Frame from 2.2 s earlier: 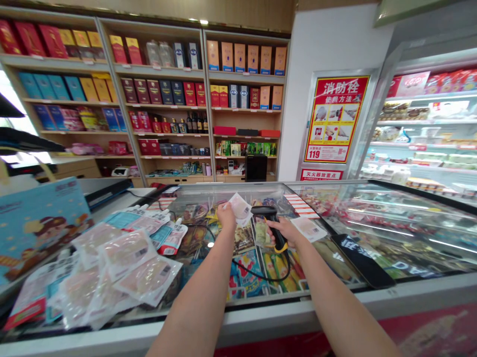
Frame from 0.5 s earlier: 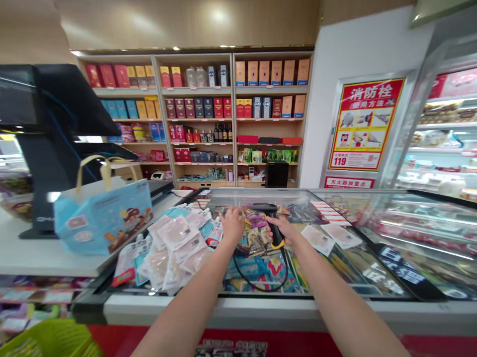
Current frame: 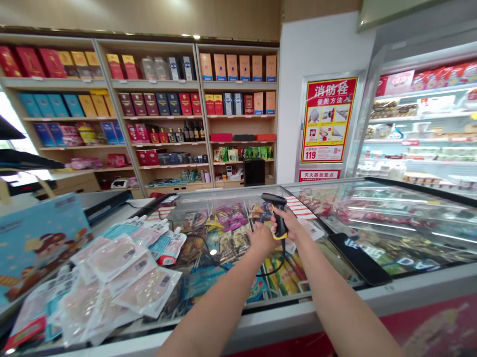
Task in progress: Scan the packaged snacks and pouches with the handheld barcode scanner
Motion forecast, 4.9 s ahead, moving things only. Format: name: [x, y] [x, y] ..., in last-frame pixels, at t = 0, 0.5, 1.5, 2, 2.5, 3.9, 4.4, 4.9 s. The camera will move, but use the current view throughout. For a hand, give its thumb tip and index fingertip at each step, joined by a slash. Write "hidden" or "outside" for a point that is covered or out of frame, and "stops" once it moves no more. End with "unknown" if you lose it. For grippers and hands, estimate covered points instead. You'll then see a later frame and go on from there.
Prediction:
black and yellow handheld barcode scanner: [278, 210] [279, 213] [274, 223] [273, 222] [236, 221] [284, 212] [300, 210] [292, 217]
white and pink flat snack packet: [268, 224] [254, 210] [242, 216] [242, 216] [191, 221] [116, 242] stops
white and pink flat snack packet: [312, 230] [312, 230] [312, 230] [312, 230] [312, 230] [312, 230] [312, 222] [254, 205]
left hand: [281, 242]/[269, 228] [252, 214]/[249, 214] [236, 213]/[234, 215] [237, 213]/[235, 216] [183, 218]/[181, 219] [277, 235]/[275, 230] [288, 214]/[286, 216] [251, 209]/[250, 211]
right hand: [271, 209]/[271, 211] [272, 212]/[273, 213] [265, 225]/[272, 227] [265, 225]/[270, 226] [226, 225]/[234, 227] [274, 213]/[276, 215] [291, 208]/[291, 214] [285, 216]/[286, 219]

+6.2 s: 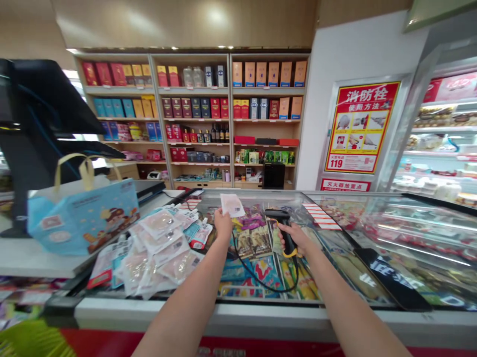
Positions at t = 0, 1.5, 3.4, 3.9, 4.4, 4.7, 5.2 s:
black and yellow handheld barcode scanner: [283, 224] [246, 223] hidden hidden [269, 222] [267, 220] [250, 224]
white and pink flat snack packet: [232, 205] hidden [141, 252] [172, 229] [200, 208] [231, 214] [220, 211]
left hand: [227, 213]/[225, 209] [176, 229]/[174, 226] [164, 249]/[143, 248] unknown
right hand: [275, 225]/[280, 227] [238, 221]/[242, 226] unknown

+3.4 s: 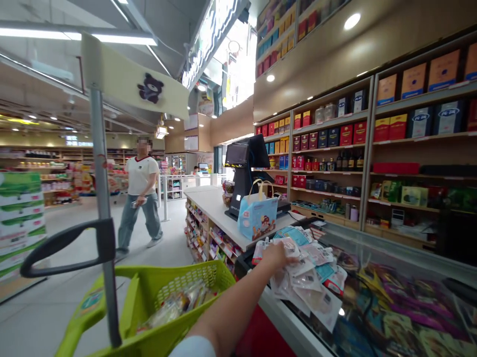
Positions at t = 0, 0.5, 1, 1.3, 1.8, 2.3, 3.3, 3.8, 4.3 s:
black and yellow handheld barcode scanner: hidden hidden outside outside [426, 296] [431, 302] outside hidden hidden
white and pink flat snack packet: [289, 250] [314, 244] [347, 236] [386, 261] [365, 250] [369, 250] [412, 263] outside outside

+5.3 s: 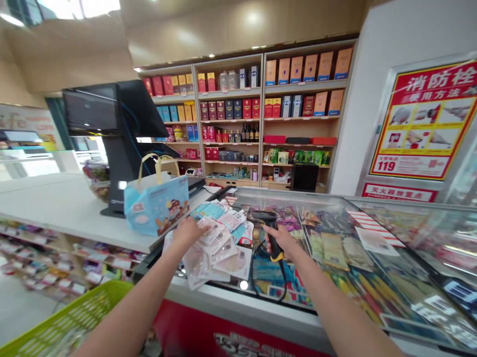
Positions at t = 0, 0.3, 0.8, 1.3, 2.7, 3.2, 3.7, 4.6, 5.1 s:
black and yellow handheld barcode scanner: [269, 226] [255, 223] [257, 229] [264, 221] [285, 224] [382, 236] [409, 251] [283, 222] [275, 223]
white and pink flat snack packet: [209, 231] [206, 231] [206, 234] hidden [256, 206] [350, 221] [363, 233] [388, 256] [388, 256]
white and pink flat snack packet: [218, 241] [218, 241] [218, 241] [218, 241] [218, 241] [218, 241] [218, 241] [216, 240] [230, 216]
left hand: [207, 227]/[194, 224] [203, 232]/[190, 232] [199, 236]/[190, 232] unknown
right hand: [260, 226]/[267, 232] [247, 226]/[252, 227] [250, 233]/[254, 234] [258, 227]/[261, 228] [277, 225]/[282, 229] [369, 232]/[372, 240] [395, 245]/[399, 256] [274, 225]/[280, 230] [268, 226]/[270, 227]

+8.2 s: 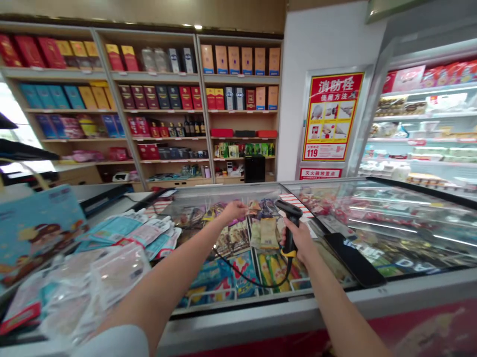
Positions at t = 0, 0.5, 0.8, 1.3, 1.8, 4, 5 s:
black and yellow handheld barcode scanner: [291, 219] [227, 222] [222, 226] [228, 220] [229, 220] [237, 223] [286, 217]
clear white-edged snack packet: hidden [167, 284] [170, 283] [186, 244] hidden [218, 215] [260, 219]
left hand: [244, 200]/[241, 200] [161, 295]/[173, 262] [163, 298]/[178, 271] [193, 231]/[191, 229] [198, 247]/[204, 243] [219, 214]/[219, 211] unknown
right hand: [281, 217]/[286, 224] [215, 227]/[225, 229] [210, 231]/[220, 235] [216, 223]/[226, 227] [219, 223]/[227, 228] [227, 227]/[235, 229] [275, 218]/[282, 221]

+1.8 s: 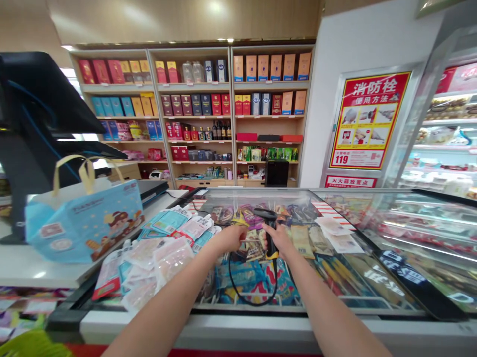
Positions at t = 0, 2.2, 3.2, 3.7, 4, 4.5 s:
black and yellow handheld barcode scanner: [269, 222] [278, 225] [330, 225] [272, 231] [255, 229] [252, 225]
clear white-edged snack packet: hidden [256, 216] [299, 224] [323, 228] stops
clear white-edged snack packet: [174, 259] [174, 259] [174, 259] [180, 265] [182, 269] [198, 247]
left hand: [238, 245]/[243, 241] [254, 215]/[254, 212] unknown
right hand: [259, 224]/[266, 230] [269, 228]/[276, 232] [318, 225]/[324, 229] [262, 237]/[270, 239] [246, 233]/[253, 237] [243, 229]/[249, 233]

